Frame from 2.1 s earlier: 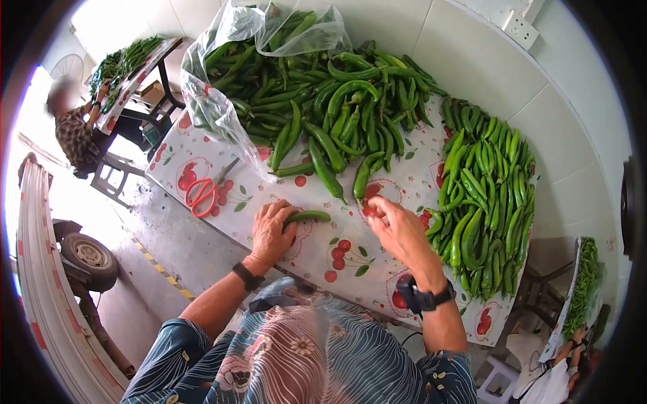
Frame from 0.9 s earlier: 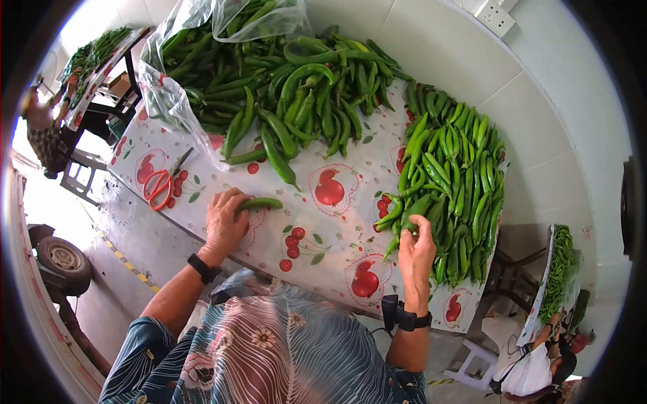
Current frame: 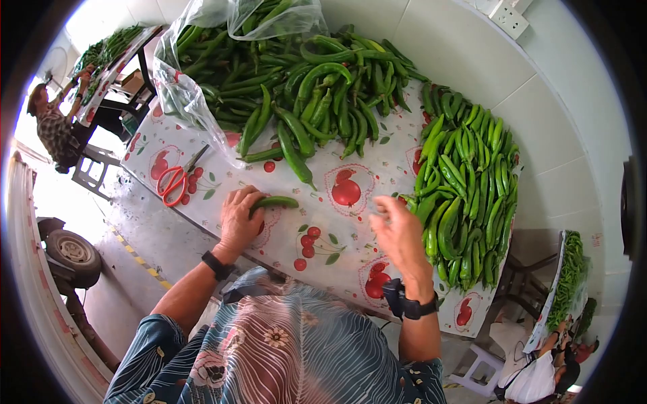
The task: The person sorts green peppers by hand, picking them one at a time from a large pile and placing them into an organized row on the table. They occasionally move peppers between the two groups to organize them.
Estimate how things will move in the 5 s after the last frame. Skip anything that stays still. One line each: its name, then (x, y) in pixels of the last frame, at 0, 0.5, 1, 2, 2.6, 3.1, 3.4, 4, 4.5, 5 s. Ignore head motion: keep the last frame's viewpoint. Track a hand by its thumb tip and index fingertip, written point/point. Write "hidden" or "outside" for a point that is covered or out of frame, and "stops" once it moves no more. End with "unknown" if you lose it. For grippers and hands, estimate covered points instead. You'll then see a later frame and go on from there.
thick green pepper: (294, 158) (294, 158) (307, 171) (409, 180) (412, 178) (414, 179) (442, 182) stops
right hand: (371, 217)/(378, 199) (301, 194)/(296, 174) (321, 208)/(311, 198) (391, 210)/(393, 199) (389, 209)/(398, 196) (391, 204)/(400, 195) (381, 199)/(386, 181) (388, 194)/(395, 182) (384, 193)/(389, 179) (332, 221)/(335, 203)

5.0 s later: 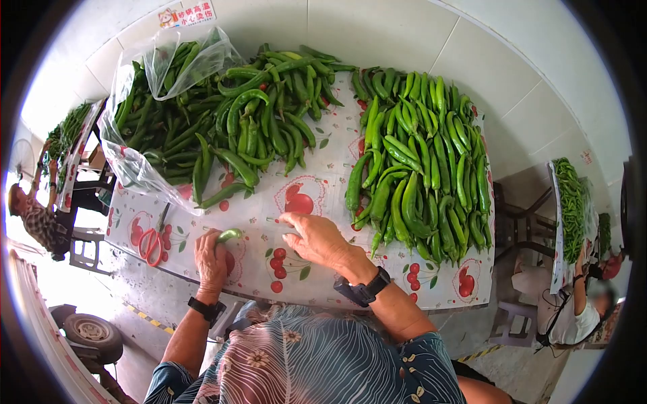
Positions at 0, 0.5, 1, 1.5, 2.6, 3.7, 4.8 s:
small curved green pepper: (228, 235) (253, 247) (338, 172) (386, 180) (380, 172) stops
left hand: (221, 245)/(221, 235) (251, 251)/(249, 243) (263, 254)/(260, 243) (263, 253)/(260, 243) (263, 253)/(261, 243) (261, 252)/(261, 244) (260, 251)/(242, 219)
right hand: (286, 239)/(285, 221) (262, 264)/(252, 243) (357, 212)/(349, 186) (382, 189)/(385, 171) (318, 232)/(318, 222) (292, 157)/(296, 125) (285, 250)/(282, 220)

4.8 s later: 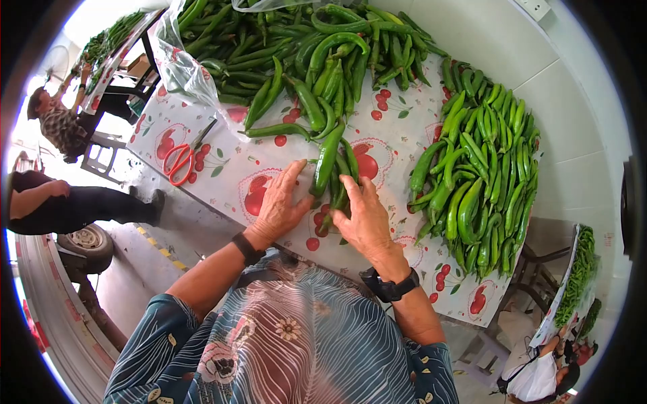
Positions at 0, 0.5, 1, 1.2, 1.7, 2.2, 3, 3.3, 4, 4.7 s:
large straight green pepper: (326, 162) (325, 161) (328, 160) (329, 159) (327, 161) (328, 159) (352, 153) (418, 173) (527, 233) (521, 232)
slim green pepper: (350, 160) (355, 162) (357, 166) (388, 170) (447, 167) (447, 153) (460, 169) stops
curved green pepper: (342, 182) (356, 187) (356, 187) (356, 187) (356, 187) (356, 187) (356, 187) (356, 187) (349, 166) (350, 166)
thin green pepper: (334, 190) (334, 190) (334, 190) (334, 190) (334, 190) (334, 190) (334, 190) (338, 196) (349, 209) (348, 208)
left hand: (309, 202)/(302, 162) (306, 203)/(315, 175) (304, 196)/(306, 168) (305, 197)/(308, 169) (307, 203)/(309, 169) (307, 202)/(310, 169) (319, 182)/(323, 155) (367, 220)/(381, 182) (334, 215)/(351, 203) (330, 213)/(352, 185)
right hand: (338, 210)/(347, 177) (369, 189)/(371, 174) (368, 184)/(378, 179) (396, 197)/(409, 191) (454, 199)/(461, 193) (449, 181)/(450, 169) (401, 197)/(402, 186) (397, 200)/(388, 187) (516, 259)/(525, 248) (514, 257)/(522, 252)

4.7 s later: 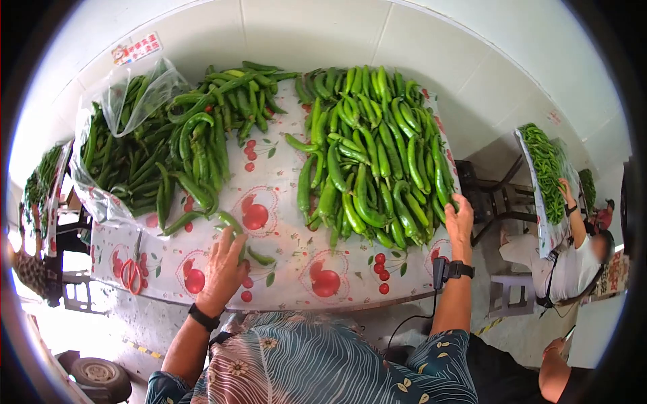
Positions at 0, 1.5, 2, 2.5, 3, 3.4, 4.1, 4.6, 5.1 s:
curved green pepper: (231, 223) (450, 182) hidden hidden hidden hidden hidden hidden hidden
long hooked green pepper: hidden hidden hidden hidden hidden hidden (239, 205) (215, 207) (215, 207)
plump green pepper: hidden hidden hidden hidden hidden hidden (269, 228) (267, 235) (284, 217)
left hand: (242, 266)/(244, 236) (270, 258)/(270, 231) (270, 258)/(271, 232) (232, 189)/(229, 171) (219, 195)/(215, 164) (217, 193)/(218, 171) (250, 239)/(261, 235) (252, 243)/(251, 223) (269, 241)/(270, 228)
right hand: (449, 206)/(456, 196) (432, 193)/(438, 184) (428, 187)/(440, 171) (315, 270)/(310, 262) (316, 263)/(312, 259) stops

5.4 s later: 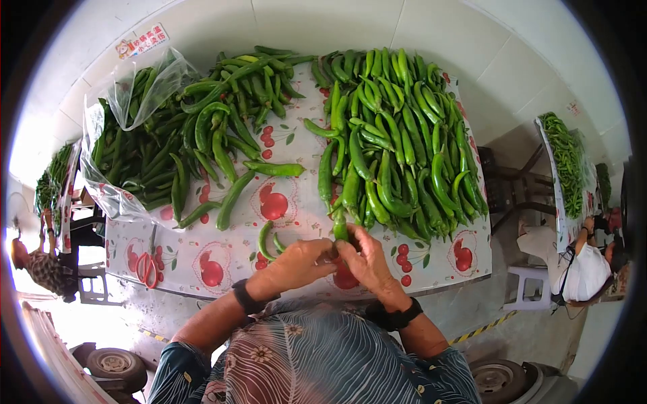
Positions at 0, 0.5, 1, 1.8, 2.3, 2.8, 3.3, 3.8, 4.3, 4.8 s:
thin green pepper: (279, 243) (284, 249) (286, 230) (386, 200) (420, 178) hidden hidden hidden hidden hidden
light green pepper: (275, 169) (275, 169) (275, 169) (275, 169) (275, 169) (275, 169) (275, 169) (287, 180) (279, 217) (469, 178)
long hooked green pepper: (233, 198) (233, 198) (233, 198) (233, 198) (233, 198) (243, 188) (277, 188) (278, 173) (302, 225) (274, 219)
plump green pepper: (341, 228) (460, 167) hidden hidden hidden hidden hidden hidden hidden hidden
left hand: (332, 267)/(332, 252) (269, 262)/(275, 240) (280, 244)/(281, 231) (320, 247)/(327, 232) (291, 246)/(297, 231) (247, 196)/(238, 172) (265, 200)/(272, 179) (275, 192)/(273, 173) (297, 242)/(298, 223) (284, 237)/(282, 222)
right hand: (338, 244)/(342, 225) (459, 178)/(467, 166) (396, 210)/(397, 193) (381, 210)/(385, 184) (438, 183)/(440, 171) (395, 208)/(393, 198) (343, 238)/(340, 226) (340, 236)/(336, 224) (311, 236)/(306, 223) (477, 204)/(484, 188)

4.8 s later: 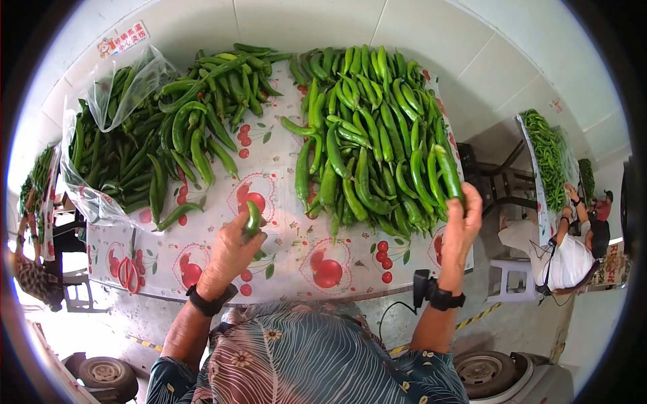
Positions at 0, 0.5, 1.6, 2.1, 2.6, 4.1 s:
long hooked green pepper: (252, 219) (275, 223) (326, 244) (464, 163) (434, 127) hidden
left hand: (261, 237)/(259, 222) (262, 248)/(258, 227) (292, 251)/(293, 222) (267, 259)/(268, 225) (268, 261)/(270, 224) (224, 171)/(207, 149)
right hand: (456, 200)/(463, 184) (449, 185)/(455, 173) (344, 245)/(332, 230) (467, 171)/(473, 157) (444, 137)/(446, 129) (317, 256)/(314, 252)

